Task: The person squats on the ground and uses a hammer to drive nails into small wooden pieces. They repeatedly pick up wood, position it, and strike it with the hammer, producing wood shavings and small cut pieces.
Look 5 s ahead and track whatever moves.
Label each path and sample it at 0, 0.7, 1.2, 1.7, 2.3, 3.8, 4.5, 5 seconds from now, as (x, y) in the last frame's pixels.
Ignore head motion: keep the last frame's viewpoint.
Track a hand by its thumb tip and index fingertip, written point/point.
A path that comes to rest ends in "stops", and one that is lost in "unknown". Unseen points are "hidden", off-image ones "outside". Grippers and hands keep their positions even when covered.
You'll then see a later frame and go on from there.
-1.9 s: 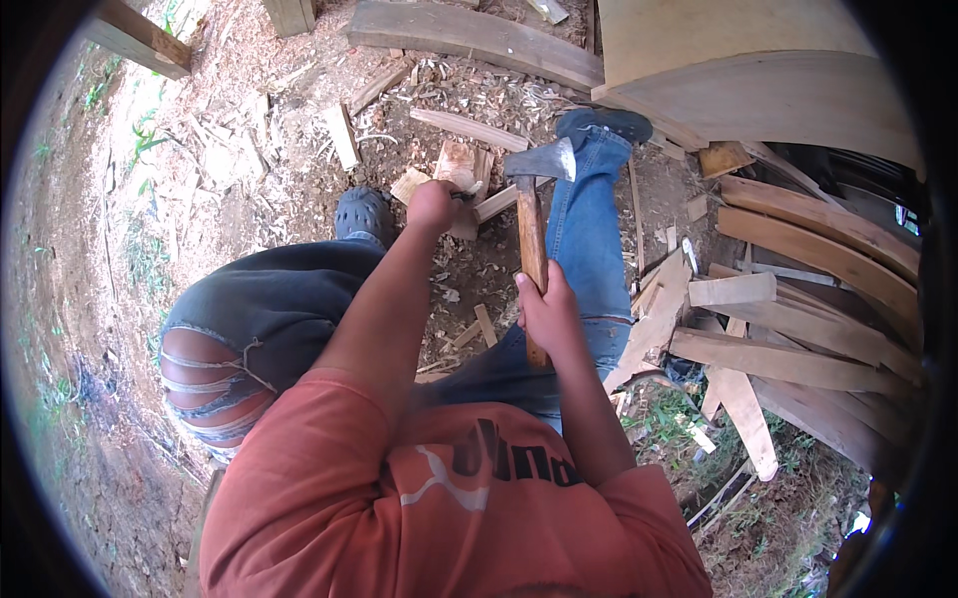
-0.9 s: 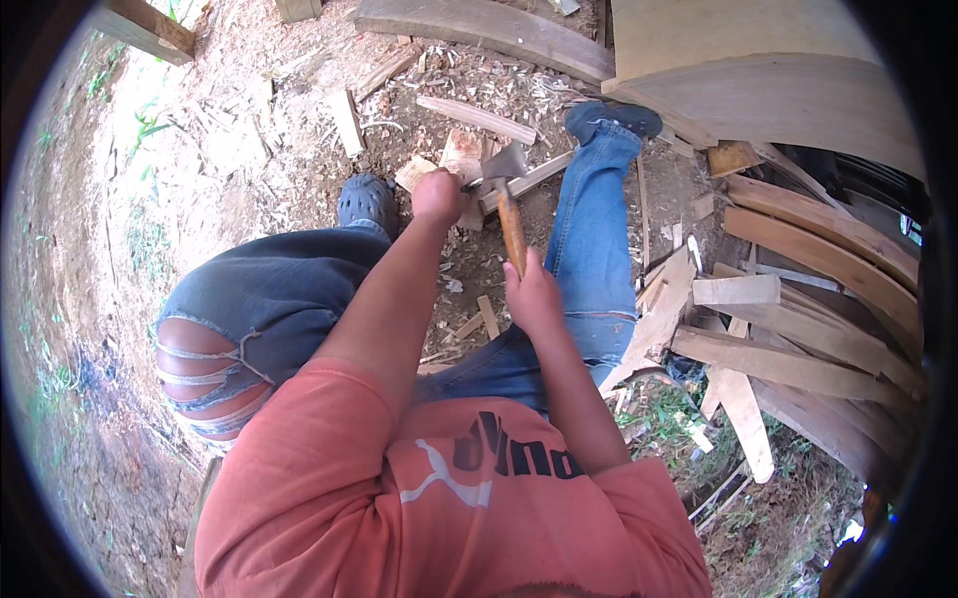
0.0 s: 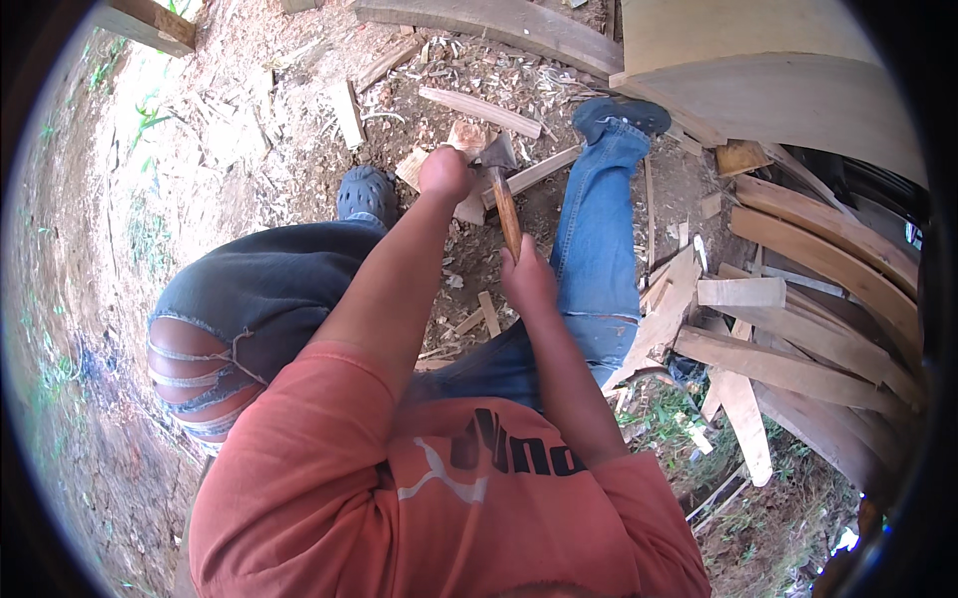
hatchet with wooden handle: (506, 211) (510, 206) (518, 203) (548, 194) (551, 193) (501, 182) stops
small dark metal piece: (474, 163) (478, 159) (482, 159) (483, 158) hidden (568, 249) (419, 302) (443, 320)
left hand: (470, 174)/(462, 171) (473, 172)/(465, 169) (482, 170)/(470, 168) (480, 174)/(468, 171) (485, 163)/(470, 163) (544, 225)/(545, 247) (401, 317)/(410, 300) (426, 324)/(432, 320)
right hand: (506, 252)/(523, 241) (505, 246)/(523, 238) (510, 243)/(529, 232) (527, 227)/(535, 233) (533, 223)/(534, 229) (580, 281)/(597, 266) (702, 334)/(720, 339) (596, 356)/(598, 354)

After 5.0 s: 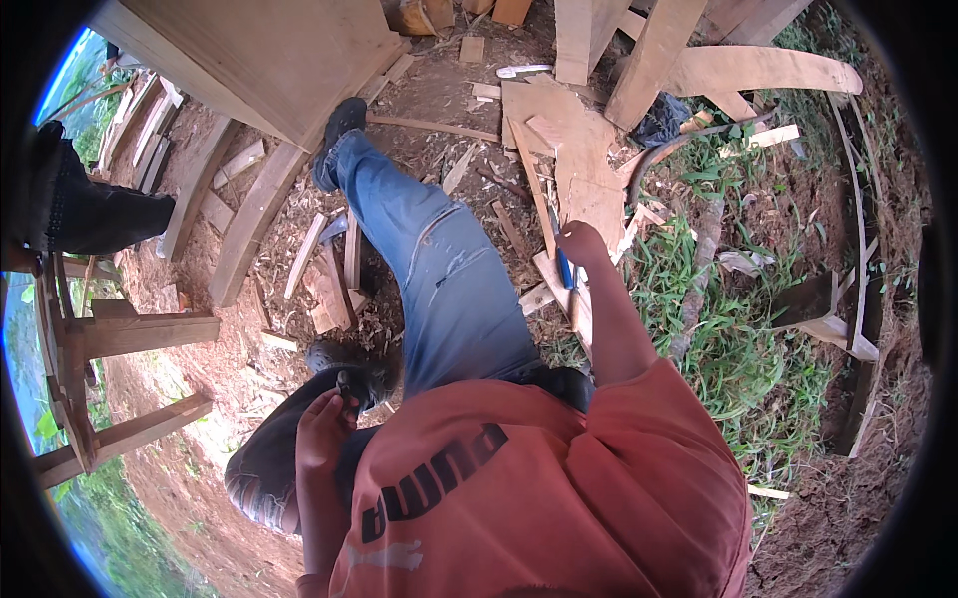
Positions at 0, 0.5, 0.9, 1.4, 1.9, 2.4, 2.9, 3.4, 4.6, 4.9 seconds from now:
small dark metal piece: (347, 384) (329, 367) (331, 370) hidden hidden hidden hidden hidden (130, 394) (107, 416)
tapered wooden stick: (304, 256) (304, 256) (304, 256) (304, 256) (304, 256) (304, 256) (304, 256) (313, 262) (216, 330) (191, 354)
straight wooden slat: (353, 247) (353, 247) (353, 247) (350, 241) (382, 239) (346, 240) (312, 223) (329, 231) stops
left hand: (334, 397)/(343, 390) (320, 390)/(327, 385) (329, 389)/(321, 383) (286, 380)/(280, 386) (294, 425)/(296, 424) (297, 407)/(298, 411) (321, 455)/(311, 453) (296, 446)/(290, 450) (146, 383)/(155, 354) (132, 412)/(129, 387)
right hand: (555, 238)/(563, 232) (539, 225)/(543, 227) (536, 215)/(535, 212) (350, 276)/(358, 257) (377, 265)/(389, 259) (374, 275)/(376, 259) (319, 257)/(315, 239) (308, 267)/(305, 268) (251, 372)/(204, 328) (232, 393)/(174, 353)

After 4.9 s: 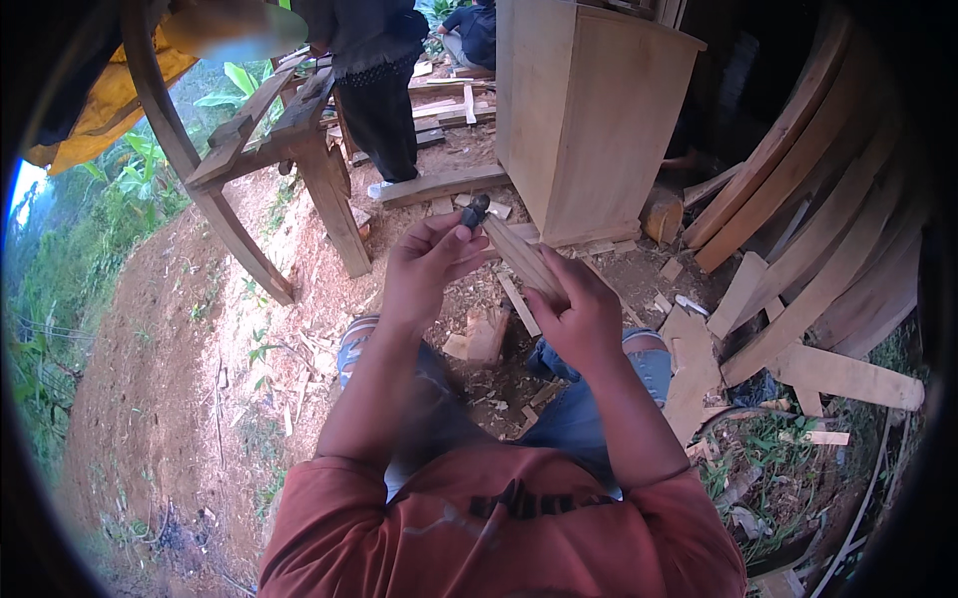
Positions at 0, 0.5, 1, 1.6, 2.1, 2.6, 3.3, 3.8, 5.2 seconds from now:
hatchet with wooden handle: (497, 337) (497, 337) (497, 337) (497, 337) (497, 337) (500, 335) (496, 313) (497, 276) (542, 266)
small dark metal piece: (474, 212) (491, 210) (451, 173) (461, 308) (489, 326) stops
tapered wooden stick: (525, 262) (544, 260) (514, 218) (538, 244) (560, 261) (565, 263) (560, 256) (537, 284) (491, 233)
left hand: (460, 231)/(463, 223) (479, 233)/(474, 216) (446, 191)/(452, 188) (462, 342)/(458, 347) (484, 360)/(481, 358) (498, 379)/(487, 383) (489, 334)/(478, 342) (484, 297)/(483, 307) (485, 236)/(491, 234)
right hand: (531, 296)/(544, 252) (549, 294)/(563, 247) (523, 249)/(527, 204) (544, 258)/(549, 235) (566, 274)/(568, 257) (571, 278)/(575, 261) (569, 273)/(571, 253) (524, 266)/(530, 266) (538, 245)/(539, 243)

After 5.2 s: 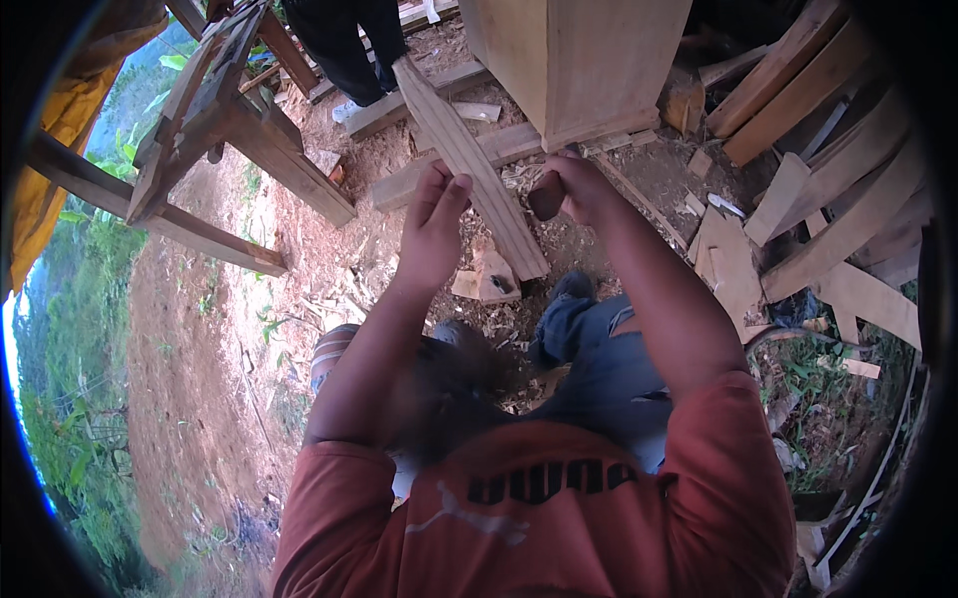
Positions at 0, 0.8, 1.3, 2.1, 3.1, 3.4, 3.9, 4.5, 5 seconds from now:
hatchet with wooden handle: (551, 187) (516, 252) (522, 239) (498, 238) (497, 241) (496, 248) (503, 265) (499, 255) (497, 261)
tapered wooden stick: (470, 167) (462, 258) (468, 238) (464, 239) (456, 243) stops
left hand: (461, 177)/(471, 169) (450, 275)/(448, 267) (453, 240)/(453, 232) (448, 229)/(444, 223) (439, 236)/(432, 230) stops
right hand: (541, 159)/(543, 153) (509, 267)/(513, 277) (519, 272)/(527, 274) (494, 273)/(501, 272) (494, 275)/(499, 287) (494, 279)/(499, 289) (499, 294)/(505, 306) (494, 283)/(498, 299) (492, 292)/(498, 307)

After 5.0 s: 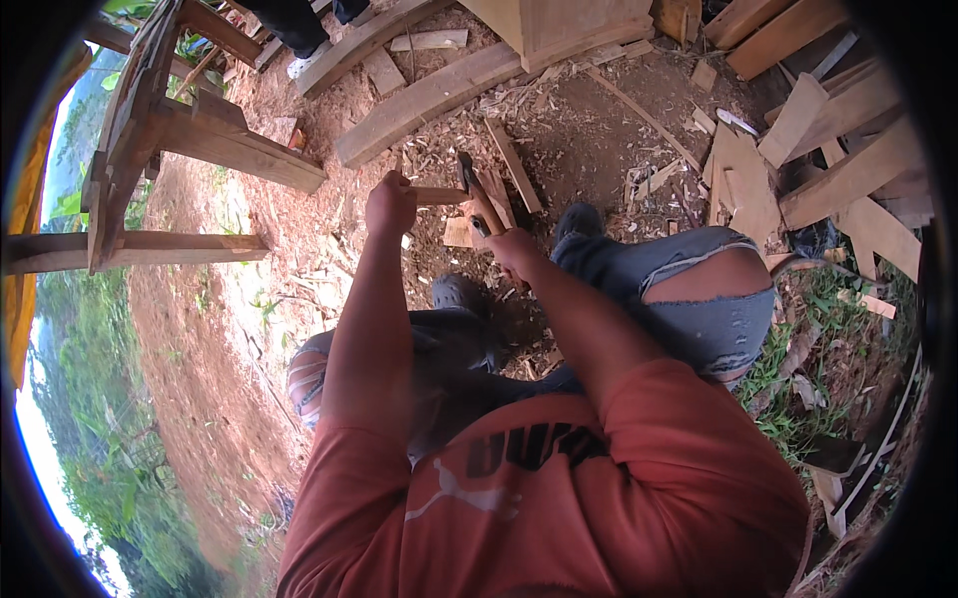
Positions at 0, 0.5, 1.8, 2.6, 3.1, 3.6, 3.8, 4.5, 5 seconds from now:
hatchet with wooden handle: (485, 206) (490, 201) (486, 200) (487, 182) (483, 173) (486, 176) (486, 176) (491, 216) (498, 218)
right hand: (486, 241)/(495, 256) (494, 238)/(500, 247) (492, 232)/(498, 244) (485, 220)/(490, 230) (480, 219)/(485, 229) (483, 214)/(487, 224) (487, 222)/(493, 233) (501, 251)/(511, 259) (504, 246)/(513, 255)

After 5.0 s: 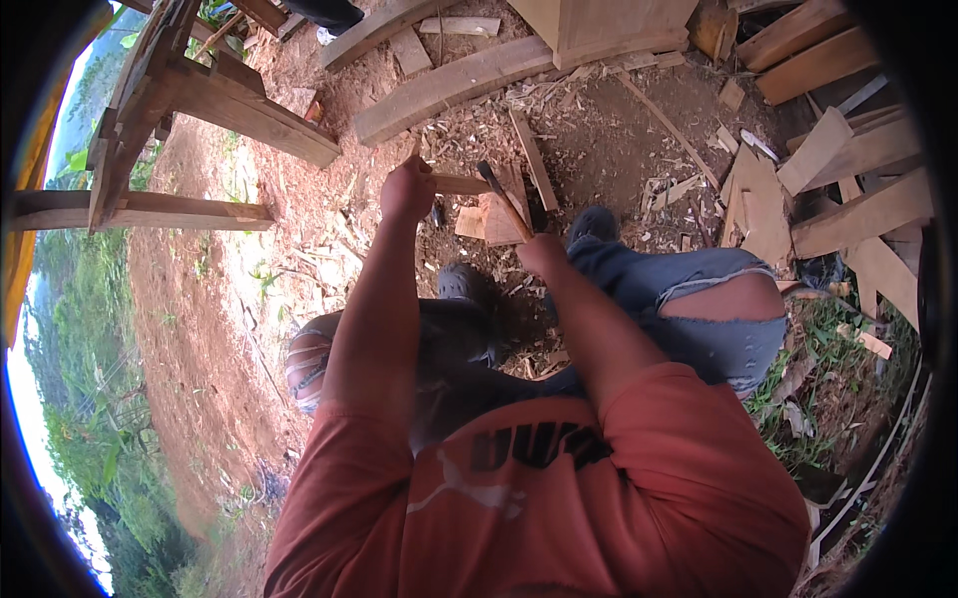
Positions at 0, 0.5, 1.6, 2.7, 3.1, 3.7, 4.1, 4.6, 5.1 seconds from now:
hatchet with wooden handle: (510, 212) (520, 201) (509, 213) (515, 191) (515, 173) (497, 178) (507, 205) (509, 214) (506, 214)
left hand: (428, 183)/(420, 176) (438, 174)/(430, 168) (441, 168)/(424, 168) (438, 172)/(415, 169) (437, 176)/(417, 173) stops
right hand: (514, 241)/(522, 250) (514, 235)/(517, 248) (511, 243)/(519, 260) (515, 226)/(520, 240) (507, 209)/(510, 224) (497, 216)/(503, 233) (508, 240)/(513, 253) (514, 247)/(521, 257) (514, 244)/(521, 253)

